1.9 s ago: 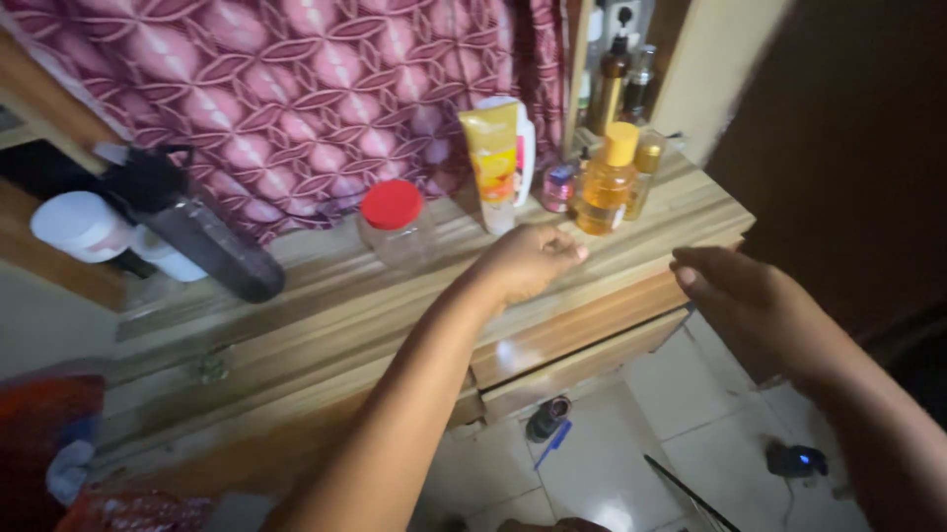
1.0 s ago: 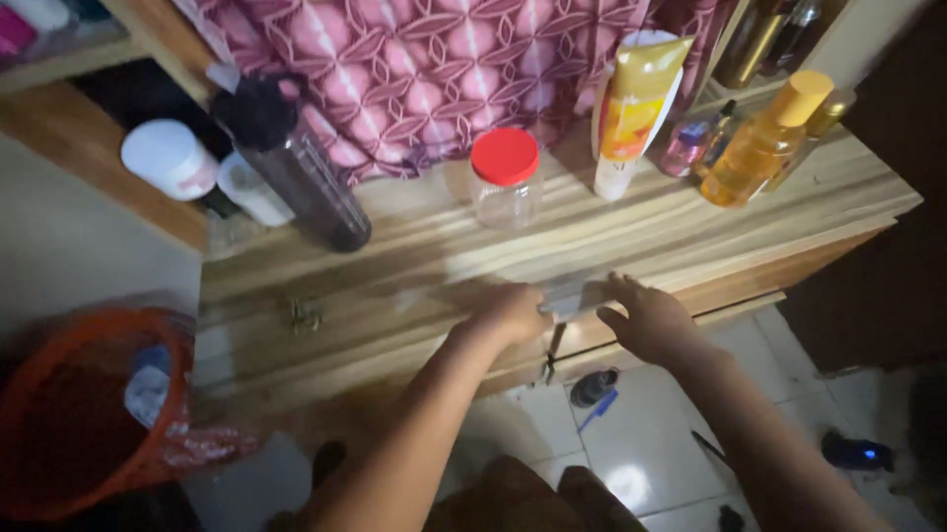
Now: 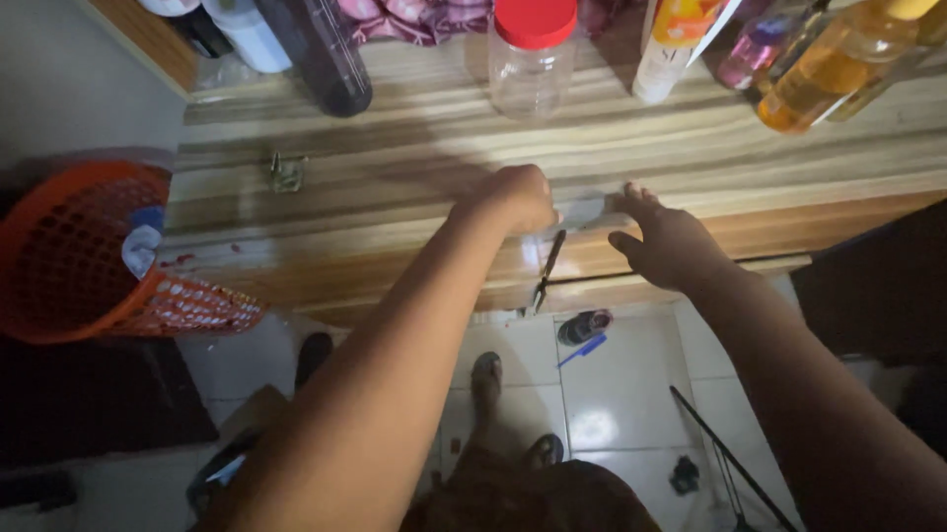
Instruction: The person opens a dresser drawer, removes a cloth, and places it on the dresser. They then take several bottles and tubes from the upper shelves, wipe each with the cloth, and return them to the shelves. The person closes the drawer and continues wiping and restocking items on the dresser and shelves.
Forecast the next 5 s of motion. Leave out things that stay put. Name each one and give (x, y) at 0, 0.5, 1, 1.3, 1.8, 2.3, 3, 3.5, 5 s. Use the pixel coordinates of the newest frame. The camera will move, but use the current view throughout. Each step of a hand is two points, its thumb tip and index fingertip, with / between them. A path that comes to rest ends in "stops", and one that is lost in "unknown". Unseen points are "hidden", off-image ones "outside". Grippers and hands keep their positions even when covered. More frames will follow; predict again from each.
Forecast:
left hand: (553, 219)/(540, 208) (543, 218)/(545, 207) (543, 209)/(544, 203) (537, 211)/(541, 204) (543, 211)/(535, 194) (606, 213)/(564, 190) (622, 216)/(584, 190) (892, 367)/(805, 330) outside
right hand: (614, 238)/(612, 199) (610, 245)/(616, 197) (615, 236)/(617, 193) (616, 231)/(625, 187) (615, 219)/(618, 206) (609, 214)/(631, 186) (619, 210)/(629, 182) (887, 374)/(891, 348) outside

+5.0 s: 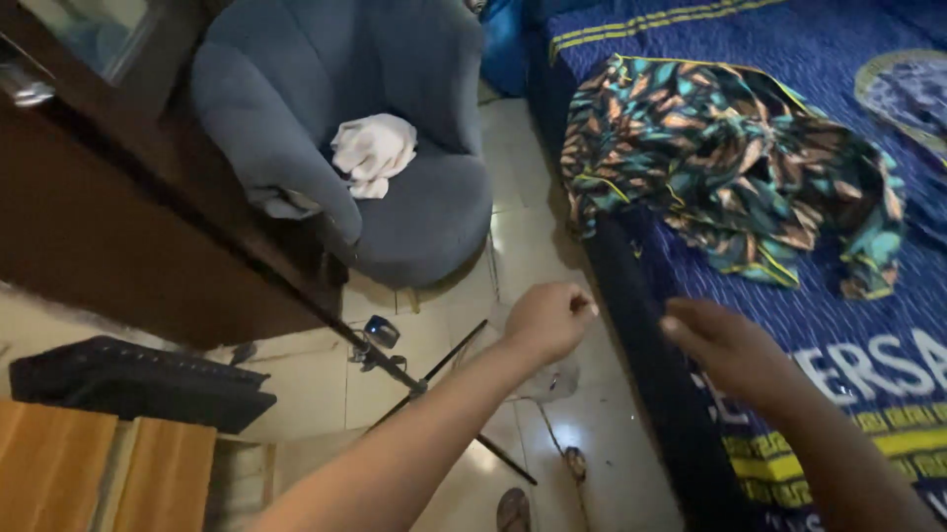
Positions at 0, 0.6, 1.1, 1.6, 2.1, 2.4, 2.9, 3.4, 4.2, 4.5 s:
stained grey-white cloth: (545, 380) (545, 380) (545, 380) (550, 347) (558, 316) (567, 332) (560, 341) (503, 408) outside outside
left hand: (597, 311)/(587, 307) (567, 301)/(553, 290) (544, 321)/(536, 322) (533, 348)/(530, 354) (551, 311)/(552, 312) (548, 292)/(541, 286) (529, 320)/(515, 325) (446, 362)/(479, 360) outside outside
right hand: (669, 321)/(673, 306) (629, 265)/(631, 256) (585, 294)/(590, 289) (560, 308)/(562, 305) (563, 323)/(567, 299) (556, 314)/(567, 306) (559, 294)/(587, 307) (487, 300)/(465, 341) outside outside

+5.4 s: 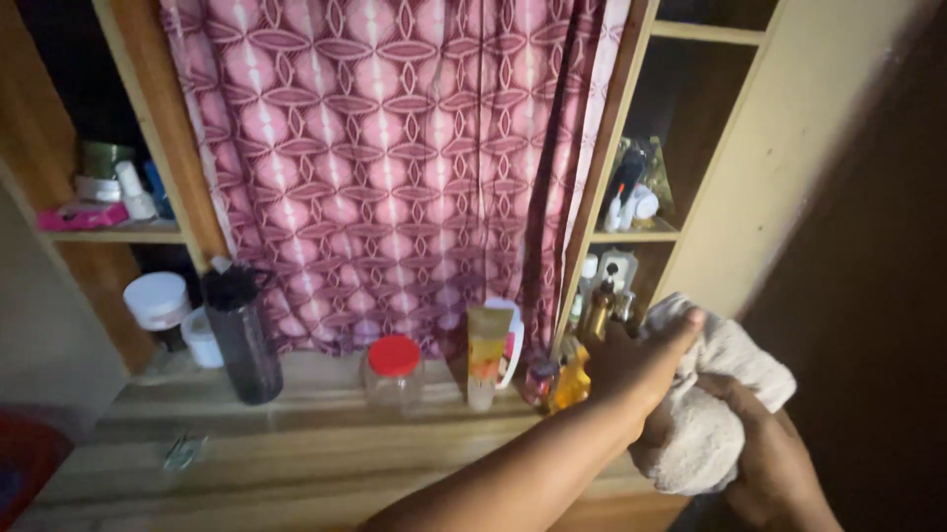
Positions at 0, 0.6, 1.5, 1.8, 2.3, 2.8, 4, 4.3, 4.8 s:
stained grey-white cloth: (707, 396) (689, 210) outside outside outside outside outside outside outside
left hand: (692, 315)/(648, 335) (671, 139)/(677, 165) outside outside outside outside (697, 11)/(693, 7) (692, 8)/(688, 2) (701, 4)/(698, 5)
right hand: (712, 383)/(690, 366) (708, 190)/(682, 188) outside outside (683, 8)/outside outside outside outside outside

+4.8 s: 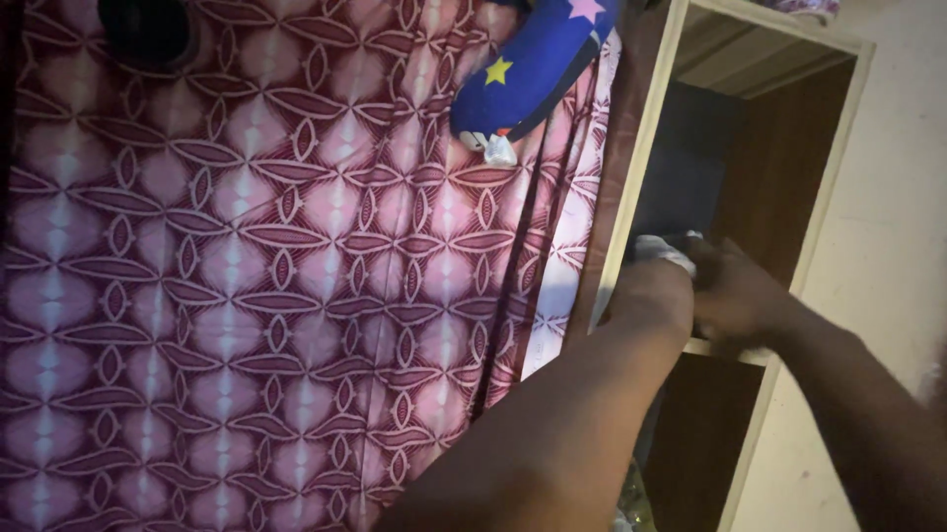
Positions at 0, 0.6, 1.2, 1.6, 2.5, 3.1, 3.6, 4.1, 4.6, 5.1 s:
stained grey-white cloth: (673, 257) (701, 259) (692, 322) (708, 321) (717, 329) (739, 294) (715, 332) (786, 369) (803, 392) outside
left hand: (674, 302)/(672, 300) (691, 300)/(689, 304) (728, 236)/(691, 230) (723, 226)/(692, 225) (699, 234)/(686, 239) (706, 197)/(680, 210) (705, 202)/(688, 215) (712, 241)/(709, 242) (701, 281)/(698, 277) (727, 419)/(720, 345)
right hand: (670, 295)/(675, 246) (706, 267)/(701, 234) (646, 311)/(646, 316) (688, 331)/(681, 304) (677, 316)/(681, 304) (726, 295)/(708, 254) (660, 315)/(654, 302) (818, 393)/(754, 323) (814, 435)/(829, 354) outside

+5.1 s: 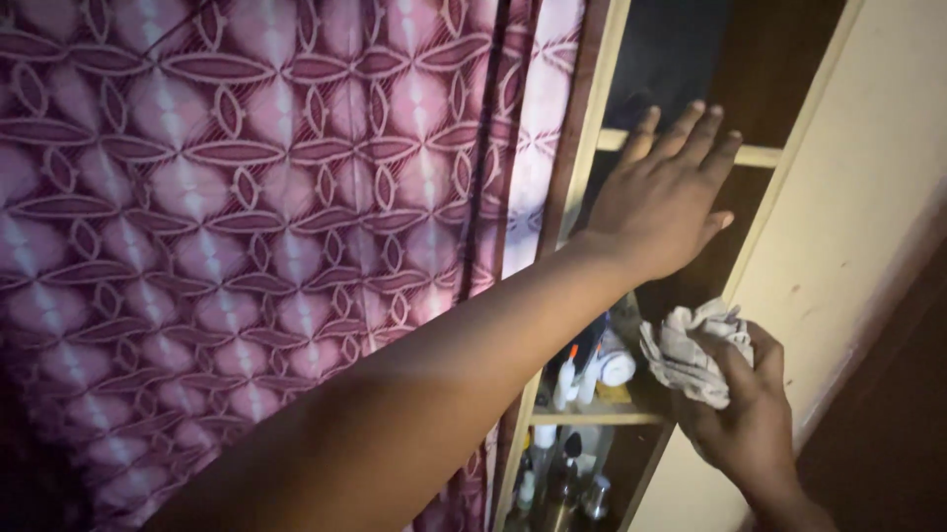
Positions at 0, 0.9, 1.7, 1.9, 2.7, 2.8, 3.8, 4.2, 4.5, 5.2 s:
stained grey-white cloth: (695, 352) outside outside outside outside outside outside outside outside outside
left hand: (725, 216)/(727, 136) outside outside outside outside (467, 522)/(486, 515) outside outside outside (445, 473)/(456, 465)
right hand: (682, 392)/(699, 336) outside outside outside outside outside outside outside outside outside

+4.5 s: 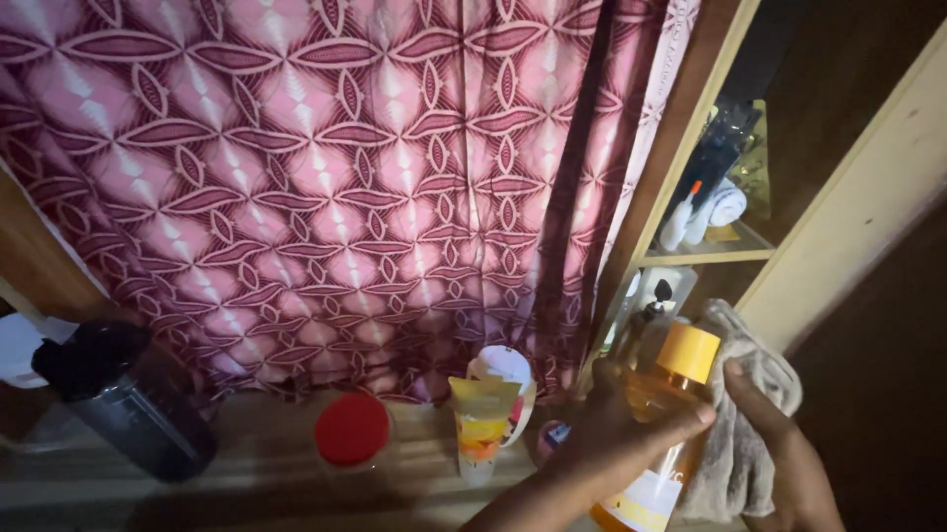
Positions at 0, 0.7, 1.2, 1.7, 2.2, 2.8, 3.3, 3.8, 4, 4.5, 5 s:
stained grey-white cloth: (740, 421) (694, 423) (615, 487) (564, 525) (572, 496) (575, 475) hidden hidden hidden hidden hidden
amber bottle with yellow cap: (656, 436) (617, 357) (648, 341) (645, 373) (642, 352) (746, 278) outside outside outside outside outside
left hand: (699, 409)/(647, 373) (613, 294)/(603, 295) (648, 276)/(645, 279) (669, 308)/(652, 314) (673, 290)/(658, 294) (845, 207)/(783, 225) outside outside outside outside outside
right hand: (731, 371)/(699, 368) (704, 380)/(677, 371) (586, 475)/(610, 439) outside/(558, 470) (603, 480)/(605, 438) (714, 345)/(727, 293) outside outside outside outside outside

